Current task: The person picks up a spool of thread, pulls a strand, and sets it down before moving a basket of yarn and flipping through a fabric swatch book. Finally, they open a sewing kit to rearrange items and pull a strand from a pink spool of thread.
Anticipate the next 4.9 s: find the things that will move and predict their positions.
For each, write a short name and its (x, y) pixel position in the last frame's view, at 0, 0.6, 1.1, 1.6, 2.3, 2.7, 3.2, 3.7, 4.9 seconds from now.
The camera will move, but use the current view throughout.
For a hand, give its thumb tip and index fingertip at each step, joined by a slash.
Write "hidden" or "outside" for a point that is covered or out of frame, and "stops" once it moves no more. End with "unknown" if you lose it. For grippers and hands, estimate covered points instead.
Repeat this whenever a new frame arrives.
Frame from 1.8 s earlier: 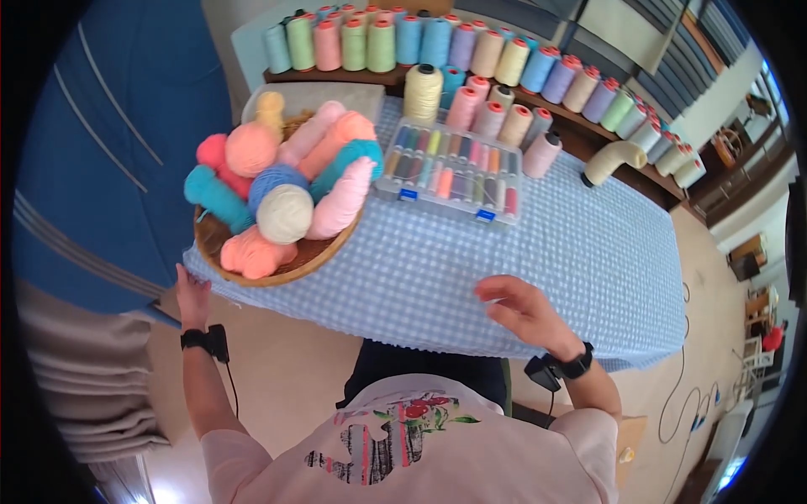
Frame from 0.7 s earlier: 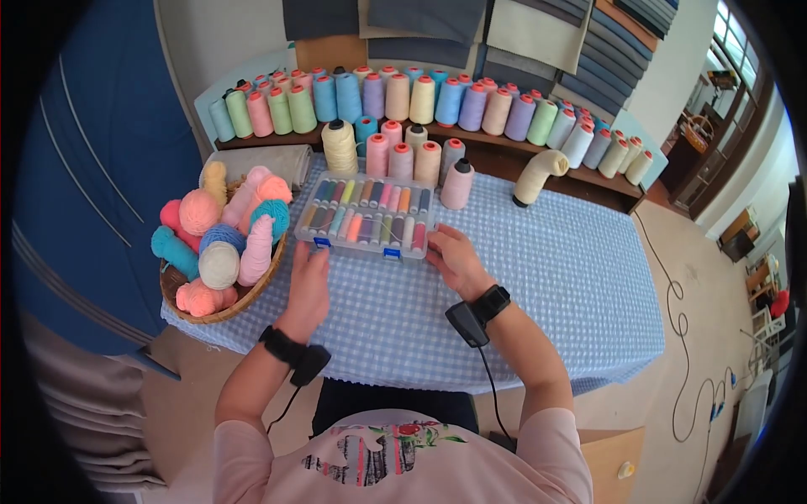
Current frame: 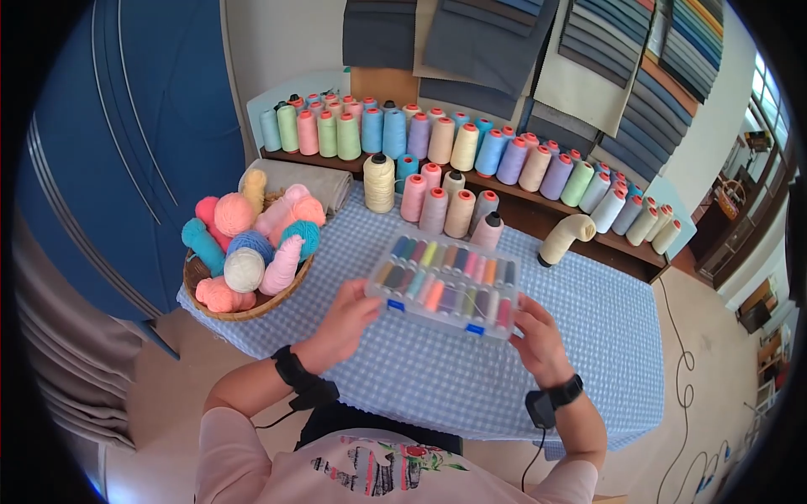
clear plastic sewing box with blue latches: (445, 282) (485, 298) (484, 295) (485, 297) (484, 296) (484, 296) (483, 293) (482, 292) (490, 303)
clear tray of small colorful thread spools: (446, 280) (485, 296) stops
left hand: (376, 299)/(378, 285) (424, 317)/(429, 295) (438, 320)/(449, 278) (436, 315)/(435, 275) (432, 319)/(428, 279) (428, 318)/(430, 278) (433, 306)/(426, 267) (432, 304)/(423, 257) (423, 301)/(437, 287)
right hand: (514, 314)/(506, 296) (542, 335)/(538, 318) (501, 351)/(502, 318) (522, 358)/(521, 338) (512, 361)/(513, 356) (516, 355)/(521, 333) (514, 350)/(521, 326) (546, 328)/(548, 308) (574, 259)/(572, 249)

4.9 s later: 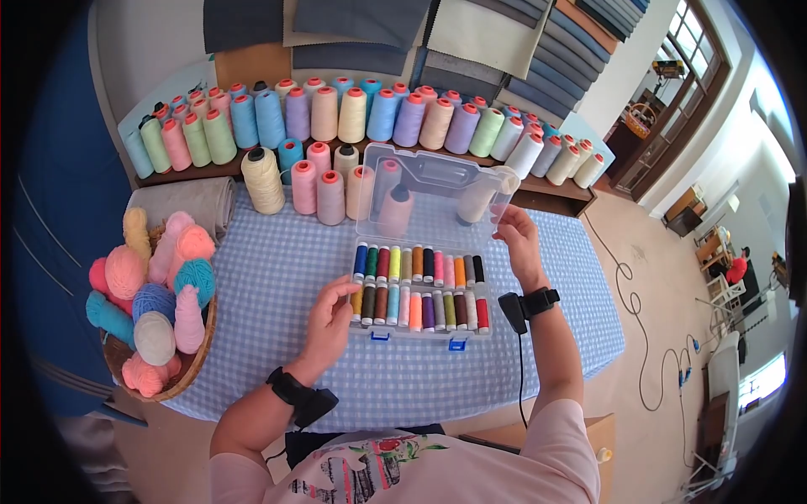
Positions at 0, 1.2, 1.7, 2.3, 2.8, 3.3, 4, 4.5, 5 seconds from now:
tall bent cream thread spool: (480, 193) (545, 188) (513, 206) (475, 185) (409, 200) (404, 190) (238, 176) (227, 194) (230, 197)
left hand: (347, 307)/(358, 288) (346, 308)/(356, 293) (347, 306)/(355, 291) (348, 307)/(356, 292) (349, 306)/(357, 290) (351, 306)/(356, 289) (340, 285)/(347, 282) stops
right hand: (502, 218)/(496, 207) (518, 218)/(528, 208) (495, 259)/(509, 227) (456, 242)/(468, 217) (410, 263)/(428, 226) (380, 263)/(400, 222) (229, 225)/(244, 191) (226, 234)/(243, 198) (234, 242)/(250, 203)

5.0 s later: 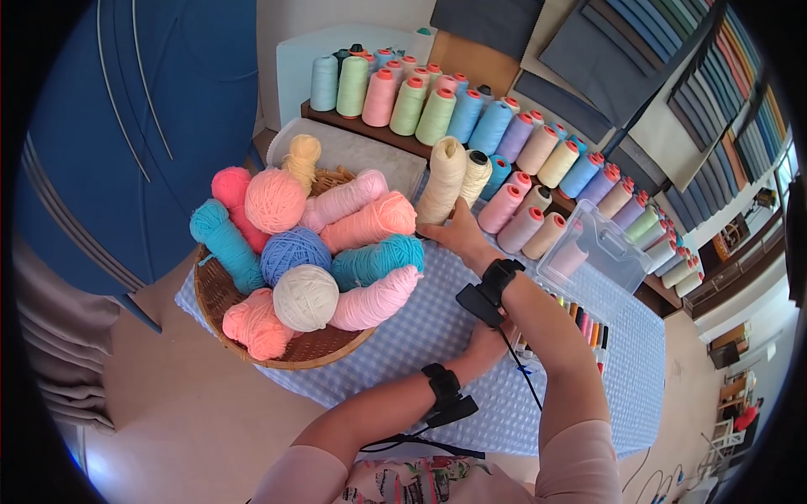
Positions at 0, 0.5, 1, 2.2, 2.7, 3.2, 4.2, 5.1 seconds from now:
clear tray of small colorful thread spools: (569, 328) (569, 328) (569, 328) (570, 329) (623, 339) (630, 387) (435, 362) (411, 351)
left hand: (516, 317)/(519, 314) (517, 323)/(519, 314) (516, 322)/(518, 310) (521, 324)/(523, 314) (522, 329)/(522, 312) (522, 336)/(515, 311) (373, 431)/(345, 372) (397, 422)/(389, 369)
right hand: (418, 229)/(441, 196) (542, 242)/(536, 233) (630, 339)/(628, 334) (585, 337)/(588, 340) (635, 347)/(637, 349) (641, 396)/(642, 398) (465, 367)/(466, 366) (460, 373)/(456, 359)

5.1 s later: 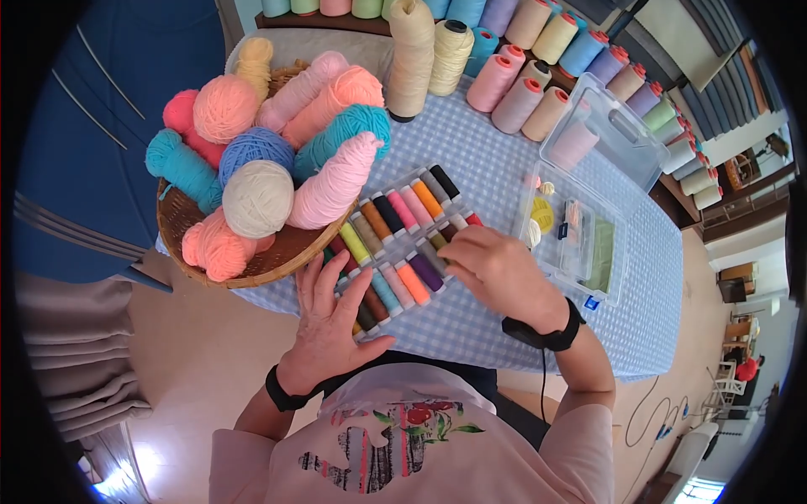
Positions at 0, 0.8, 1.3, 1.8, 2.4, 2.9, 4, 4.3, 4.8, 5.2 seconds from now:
left hand: (386, 338)/(365, 273) (391, 334)/(372, 284) (391, 331)/(373, 282) (391, 331)/(371, 283) (393, 331)/(373, 282) (391, 329)/(374, 281) (389, 331)/(374, 283) (388, 331)/(369, 284) (386, 336)/(355, 309) (376, 345)/(352, 328)
right hand: (453, 272)/(447, 255) (437, 312)/(427, 293) (430, 327)/(428, 255) unknown

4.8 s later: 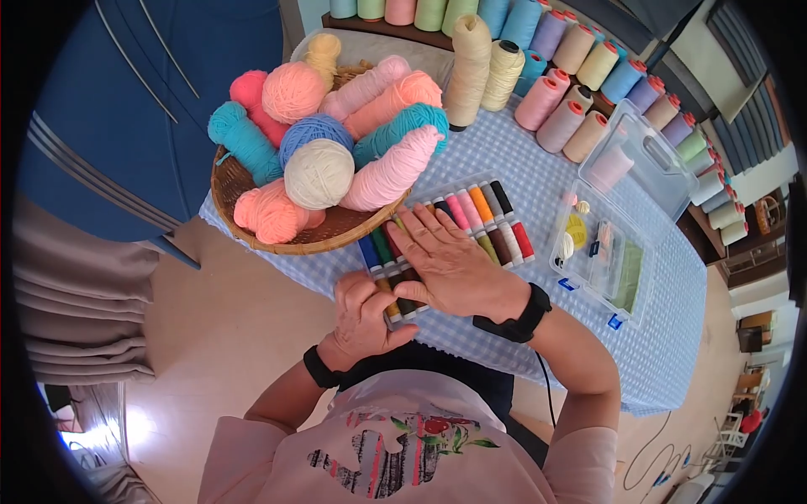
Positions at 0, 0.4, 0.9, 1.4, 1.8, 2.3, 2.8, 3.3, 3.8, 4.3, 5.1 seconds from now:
left hand: (418, 325)/(393, 293) (405, 334)/(386, 312) (407, 330)/(389, 311) (405, 330)/(392, 310) (404, 326)/(391, 310) (406, 324)/(388, 310) (404, 324)/(388, 310) (399, 325)/(384, 309) (387, 330)/(390, 316) (589, 290)/(611, 276) (614, 256)/(632, 259)
right hand: (395, 291)/(395, 224) (381, 312)/(374, 248) (432, 261)/(437, 207) (416, 344)/(404, 280) (460, 357)/(451, 289) (443, 368)/(424, 306) (489, 322)/(495, 257) (589, 312)/(605, 267) (675, 270)/(672, 254) (645, 273)/(657, 257) (648, 266)/(649, 255)

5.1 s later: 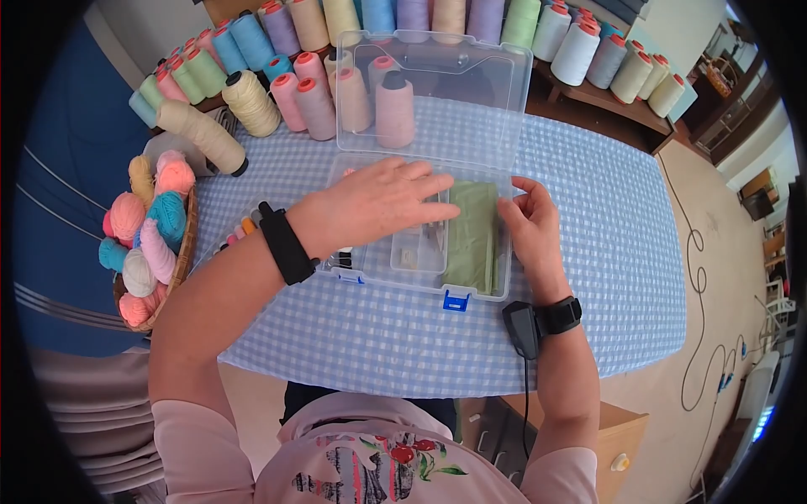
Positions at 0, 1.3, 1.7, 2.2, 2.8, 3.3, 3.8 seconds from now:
small clear case of sewing notions: (421, 229) (384, 214) (428, 233) (421, 221) stops
small white yarn ball: (339, 236) (339, 236) (339, 236) (339, 236) (352, 222) (385, 189) (394, 184)
left hand: (414, 218)/(449, 208) (353, 192)/(407, 175) (427, 226)/(455, 222) (347, 202)/(359, 197) (336, 230)/(352, 213) (373, 190)/(382, 178) (360, 191)/(368, 184)

